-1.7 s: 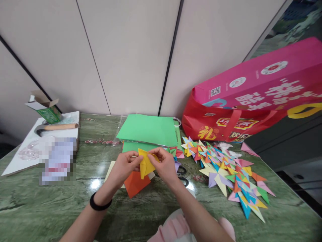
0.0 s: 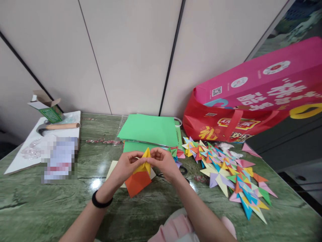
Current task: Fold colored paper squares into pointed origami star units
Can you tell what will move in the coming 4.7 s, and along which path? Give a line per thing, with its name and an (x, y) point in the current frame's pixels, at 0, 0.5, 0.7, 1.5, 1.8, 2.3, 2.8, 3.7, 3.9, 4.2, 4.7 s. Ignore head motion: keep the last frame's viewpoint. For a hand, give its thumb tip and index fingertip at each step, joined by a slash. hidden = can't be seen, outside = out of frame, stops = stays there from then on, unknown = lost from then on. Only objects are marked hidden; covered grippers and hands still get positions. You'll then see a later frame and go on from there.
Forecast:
yellow folded origami paper: (145, 163) (143, 168) (142, 169) (143, 168) (144, 168) (143, 169) (143, 170) (142, 168) stops
left hand: (149, 158)/(149, 159) (148, 159)/(147, 165) (148, 160)/(148, 166) (150, 166)/(148, 167) (151, 166)/(149, 166) (148, 159)/(146, 167) (149, 162)/(147, 168) (149, 163)/(144, 166) stops
right hand: (146, 160)/(149, 155) (147, 159)/(148, 156) (147, 161)/(149, 156) (148, 155)/(149, 156) (148, 154)/(150, 154) (147, 159)/(147, 155) (145, 164)/(145, 155) (145, 168)/(144, 158) (145, 168)/(144, 159) (145, 169)/(143, 160) (145, 158)/(147, 157)

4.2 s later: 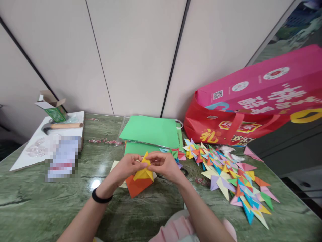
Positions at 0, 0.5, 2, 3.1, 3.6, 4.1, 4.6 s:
yellow folded origami paper: (144, 169) (146, 168) (143, 168) (140, 169) (147, 165) (144, 161) (144, 164)
left hand: (151, 164)/(145, 166) (153, 162)/(145, 167) (140, 151)/(138, 157) (142, 153)/(142, 156) (146, 157)/(150, 154) (142, 156)/(145, 153) (146, 155)/(145, 156)
right hand: (147, 169)/(145, 160) (147, 158)/(149, 158) (145, 160)/(148, 165) (145, 161)/(146, 159) (148, 159)/(150, 154) (148, 156)/(148, 156) (147, 157)/(149, 159)

